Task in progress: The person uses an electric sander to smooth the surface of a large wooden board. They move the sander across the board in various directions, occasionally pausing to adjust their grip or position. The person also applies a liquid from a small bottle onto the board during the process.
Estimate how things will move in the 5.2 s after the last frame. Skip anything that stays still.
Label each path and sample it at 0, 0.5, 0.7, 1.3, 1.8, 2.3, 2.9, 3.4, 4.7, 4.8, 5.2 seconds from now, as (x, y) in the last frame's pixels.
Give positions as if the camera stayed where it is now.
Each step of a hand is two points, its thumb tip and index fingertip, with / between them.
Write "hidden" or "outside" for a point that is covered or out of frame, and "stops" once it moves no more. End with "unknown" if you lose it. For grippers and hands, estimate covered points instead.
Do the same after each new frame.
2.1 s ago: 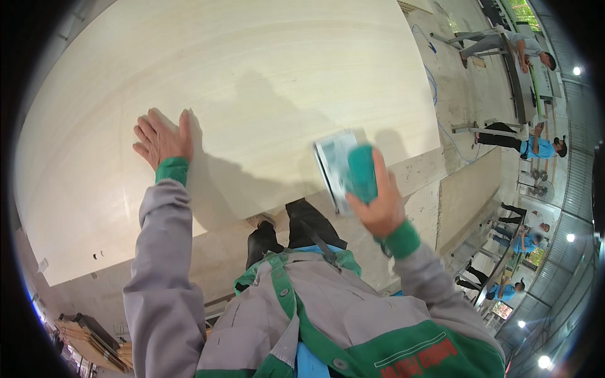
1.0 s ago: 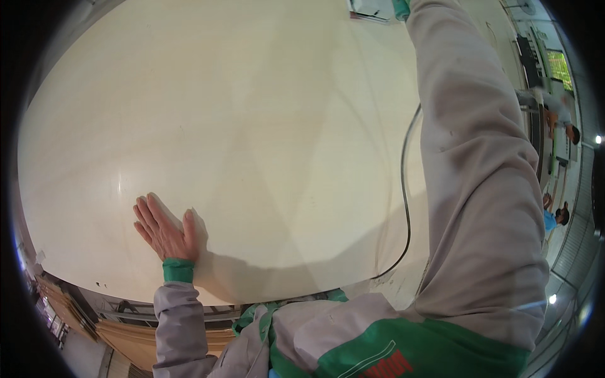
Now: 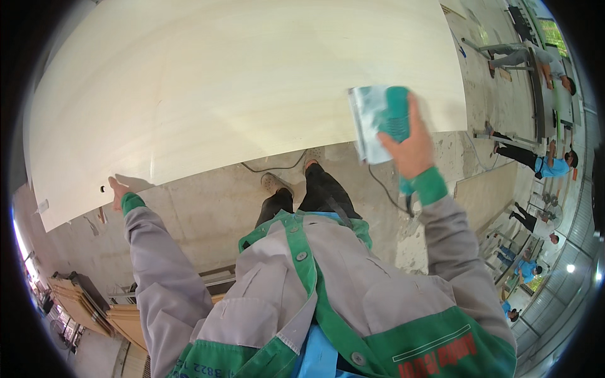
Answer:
teal electric sander: (383, 121) (284, 37) outside outside (279, 91) (276, 34) outside (178, 82) (184, 162) (242, 135) (426, 125)
left hand: (110, 173)/(115, 189) (113, 186)/(131, 198) (113, 193)/(132, 204) (113, 200)/(136, 216) (113, 180)/(134, 187) (119, 192)/(135, 198) (118, 206)/(134, 205) (117, 176)/(142, 184) (117, 170)/(140, 177) (115, 169)/(138, 178) (114, 174)/(136, 178)
right hand: (383, 134)/(412, 91) (287, 50)/outside outside outside (287, 114)/(302, 54) (278, 52)/(300, 2) outside (194, 98)/(176, 46) (207, 184)/(187, 125) (255, 157)/(257, 93) (426, 121)/(463, 110)

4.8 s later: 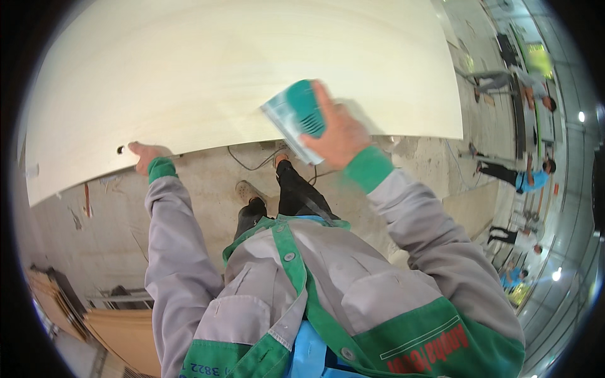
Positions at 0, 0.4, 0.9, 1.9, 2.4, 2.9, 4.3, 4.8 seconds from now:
teal electric sander: (299, 115) (431, 133) (241, 113) (364, 109) (404, 73) (331, 48) (427, 104) (368, 116)
left hand: (130, 141)/(150, 158) (127, 146)/(148, 158) (149, 142)/(165, 157) (380, 74)/(363, 77) (427, 56)/(414, 55) (340, 18)/(329, 18) (439, 81)/(424, 76) (409, 115)/(395, 112)
right hand: (307, 137)/(320, 81) (433, 129)/(461, 121) (252, 136)/(256, 75) (356, 150)/(361, 125) (402, 90)/(399, 88) (326, 82)/(324, 70) (437, 127)/(429, 114) (410, 162)/(404, 152)

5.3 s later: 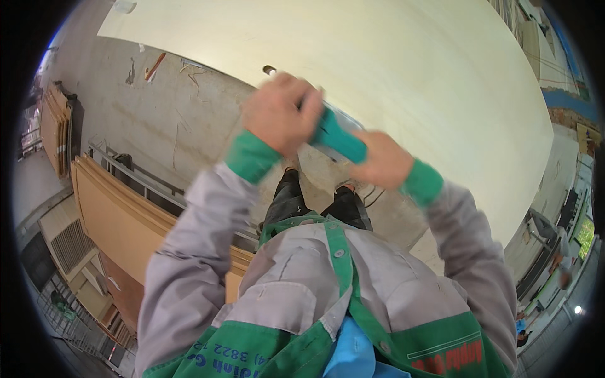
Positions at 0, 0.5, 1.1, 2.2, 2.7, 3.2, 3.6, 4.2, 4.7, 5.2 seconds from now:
teal electric sander: (330, 131) (350, 80) (461, 102) (467, 5) (443, 21) (370, 146) (445, 19) (489, 47) (421, 19) (237, 32)
left hand: (318, 96)/(309, 98) (346, 32)/(332, 37) (240, 67)/(224, 55) (153, 53)/(155, 81) (162, 42)/(169, 68) (166, 41)/(177, 56) (158, 51)/(165, 61) (163, 48)/(166, 65) (176, 36)/(196, 56) (175, 35)/(196, 55)
right hand: (349, 169)/(348, 154) (364, 111)/(371, 89) (458, 94)/(496, 88) outside (445, 8)/outside (348, 164)/(407, 150) (445, 23)/(476, 10) (490, 42)/(515, 35) (419, 15)/outside (236, 68)/(250, 14)

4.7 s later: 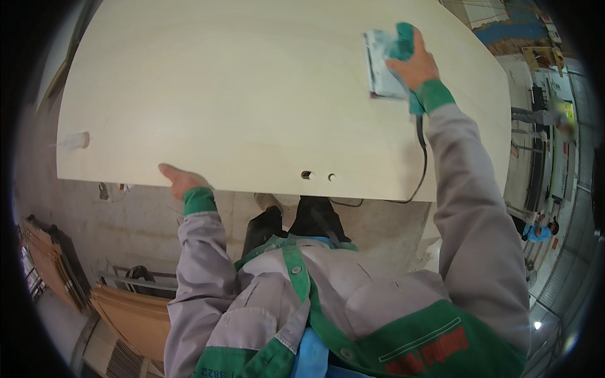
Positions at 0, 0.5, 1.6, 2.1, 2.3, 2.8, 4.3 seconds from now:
teal electric sander: (391, 62) (253, 159) outside outside outside (238, 132) (359, 154)
left hand: (160, 164)/(186, 170) (156, 163)/(185, 170) (158, 184)/(175, 183) (159, 185)/(175, 185) (163, 178)/(187, 187) (166, 157)/(186, 174) (159, 166)/(177, 167)
right hand: (390, 60)/(413, 26) (271, 194)/(259, 137) outside outside outside (246, 161)/(251, 102) (360, 169)/(401, 131)

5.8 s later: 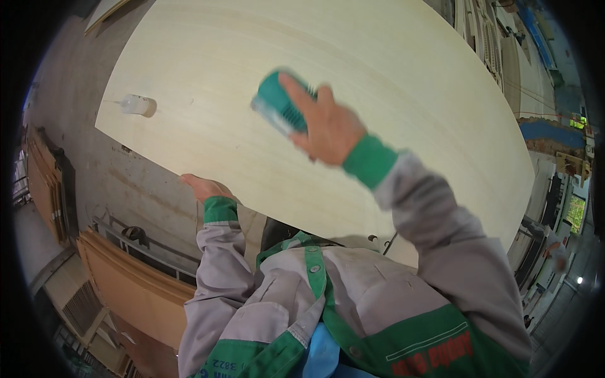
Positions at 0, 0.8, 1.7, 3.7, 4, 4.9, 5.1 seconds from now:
teal electric sander: (283, 104) (272, 89) (175, 133) (186, 177) (305, 234) (398, 256) (365, 246)
left hand: (179, 176)/(199, 169) (194, 158)/(222, 155) (174, 106)/(177, 117) (159, 147)/(161, 149) (296, 210)/(286, 201) (411, 243)/(407, 238) (377, 236)/(366, 227)
right hand: (298, 139)/(287, 79) (279, 96)/(292, 39) (171, 168)/(179, 134) (196, 195)/(192, 166) (325, 254)/(313, 212) (386, 279)/(401, 245) (353, 272)/(368, 228)

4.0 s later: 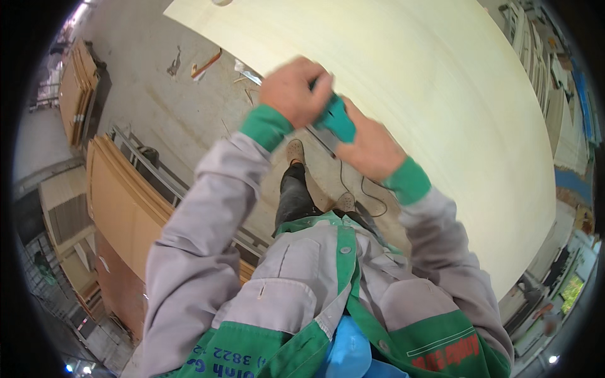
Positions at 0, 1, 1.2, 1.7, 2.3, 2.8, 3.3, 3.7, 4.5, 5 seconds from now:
teal electric sander: (330, 116) (419, 202) (388, 165) (453, 254) (479, 301) (484, 298) (428, 223) (264, 54) (385, 137) (253, 48)
small translucent squeeze bottle: outside outside outside outside outside outside outside outside outside (201, 3)
left hand: (331, 78)/(323, 77) (436, 184)/(432, 179) (405, 144)/(395, 136) (471, 244)/(464, 240) (477, 304)/(488, 293) (405, 255)/(430, 237) (343, 219)/(337, 189) (260, 179)/(237, 165) (359, 75)/(346, 72) (213, 7)/(205, 4)
right hand: (345, 145)/(344, 103) (399, 228)/(421, 199) (367, 193)/(393, 153) (431, 275)/(449, 247) (469, 310)/(473, 308) (475, 309)/(476, 308) (439, 255)/(450, 228) (289, 68)/(290, 52) (381, 166)/(410, 114) (257, 69)/(267, 18)

